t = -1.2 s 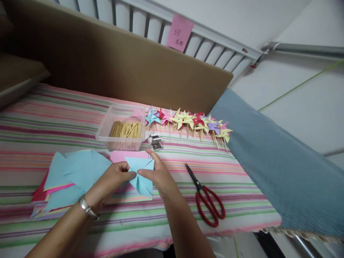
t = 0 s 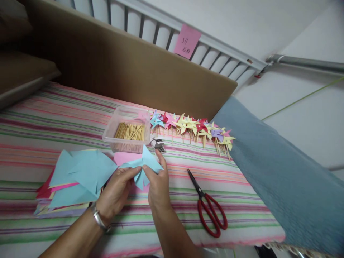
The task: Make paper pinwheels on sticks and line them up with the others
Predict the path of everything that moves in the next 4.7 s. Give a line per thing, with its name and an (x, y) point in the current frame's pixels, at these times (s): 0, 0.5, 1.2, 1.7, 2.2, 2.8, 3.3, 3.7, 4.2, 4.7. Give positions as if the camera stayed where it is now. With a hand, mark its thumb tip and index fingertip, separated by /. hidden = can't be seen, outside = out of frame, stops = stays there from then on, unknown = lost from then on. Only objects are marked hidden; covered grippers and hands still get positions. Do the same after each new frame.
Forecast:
light blue paper pinwheel: (144, 167) (132, 159) (129, 160) (137, 163) (139, 164) (138, 164) (141, 178) (142, 174) (143, 165) (142, 165)
left hand: (144, 166)/(145, 171) (131, 157)/(132, 157) (130, 157)/(128, 159) (138, 163)/(138, 167) (140, 165)/(141, 168) (139, 164)/(137, 170) (143, 176)/(142, 177) (144, 172)/(139, 175) (143, 167)/(143, 167) (146, 167)/(147, 168)
right hand: (144, 164)/(156, 151) (145, 164)/(149, 154) (136, 172)/(130, 172) (140, 168)/(139, 172) (141, 167)/(141, 172) (141, 167)/(142, 171) (142, 175)/(148, 153) (143, 172)/(151, 152) (147, 165)/(158, 151) (145, 165)/(156, 153)

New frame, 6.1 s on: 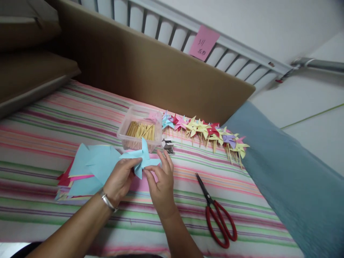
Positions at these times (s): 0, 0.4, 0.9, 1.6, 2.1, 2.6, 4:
light blue paper pinwheel: (143, 158) (149, 161) (150, 162) (152, 163) (152, 168) (154, 170) (136, 151)
left hand: (144, 157)/(144, 159) (151, 163)/(150, 167) (152, 163)/(153, 166) (154, 165)/(153, 169) (153, 167)/(149, 173) (155, 170)/(150, 173) (133, 152)/(130, 154)
right hand: (149, 170)/(144, 171) (153, 167)/(151, 169) (153, 166)/(153, 169) (154, 166)/(153, 170) (157, 169)/(163, 152) (155, 171)/(162, 153) (164, 147)/(167, 146)

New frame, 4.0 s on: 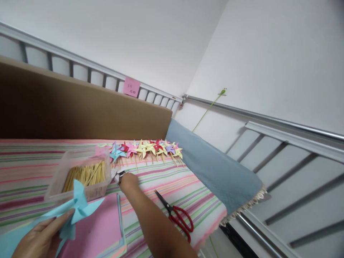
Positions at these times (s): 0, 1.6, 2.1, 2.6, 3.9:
light blue paper pinwheel: (78, 207) hidden (67, 206) (70, 205) (106, 209)
right hand: (120, 182)/(123, 179) (117, 219)/(112, 222) (113, 222)/(105, 226) (111, 222)/(104, 224) (110, 217)/(107, 218)

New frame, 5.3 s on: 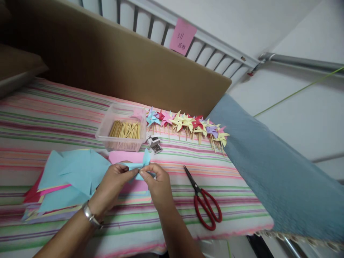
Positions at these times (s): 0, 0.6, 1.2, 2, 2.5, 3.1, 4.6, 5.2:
light blue paper pinwheel: (140, 166) (142, 168) (142, 169) (142, 170) (142, 171) (142, 169) (139, 164) (41, 131)
left hand: (140, 168)/(135, 175) (144, 172)/(143, 172) (144, 172)/(141, 171) (144, 173)/(142, 171) (143, 173)/(141, 172) (144, 172)/(146, 169) (136, 164)/(134, 171) (41, 131)/(50, 126)
right hand: (143, 171)/(142, 172) (146, 172)/(145, 174) (146, 172)/(146, 175) (146, 172)/(146, 175) (145, 172)/(146, 175) (146, 174)/(147, 168) (143, 171)/(143, 171) (127, 129)/(122, 131)

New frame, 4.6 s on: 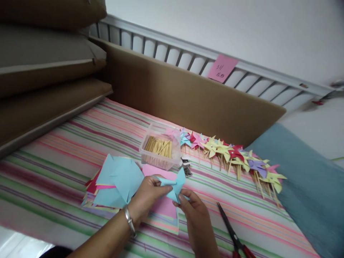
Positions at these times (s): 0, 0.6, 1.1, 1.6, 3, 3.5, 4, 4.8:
light blue paper pinwheel: (175, 185) (120, 142) (120, 144) (120, 146) (176, 200) stops
left hand: (175, 185)/(172, 192) (121, 142)/(124, 139) unknown
right hand: (178, 194)/(177, 193) (168, 148)/(163, 148) (150, 150)/(151, 148) (160, 129)/(157, 129) (182, 195)/(182, 196) (181, 196)/(181, 195) stops

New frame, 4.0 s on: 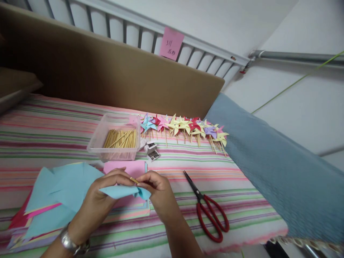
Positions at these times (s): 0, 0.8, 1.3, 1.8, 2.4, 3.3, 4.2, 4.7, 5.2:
light blue paper pinwheel: (130, 191) (130, 191) (129, 192) (129, 191) (121, 170) (123, 157) (128, 155) (131, 153) (122, 157)
metal thumbtack: hidden hidden hidden hidden hidden (123, 157) (128, 155) (130, 153) (122, 157)
wooden stick: (137, 182) (140, 185) (134, 183) (130, 181) (132, 184) (135, 180) (134, 177) (136, 173) (133, 176)
left hand: (131, 187)/(136, 188) (129, 186)/(132, 188) (128, 186)/(127, 188) (128, 185)/(126, 186) (115, 167)/(112, 163) (106, 164)/(109, 164) (123, 172)/(124, 184) (109, 165)/(107, 164) (106, 165)/(106, 169)
right hand: (136, 183)/(136, 183) (134, 183)/(135, 183) (133, 185)/(133, 184) (134, 186)/(133, 184) (135, 190)/(134, 191) (136, 185)/(136, 187) (134, 185)/(134, 186) (138, 182)/(138, 184) (136, 187)/(136, 188)

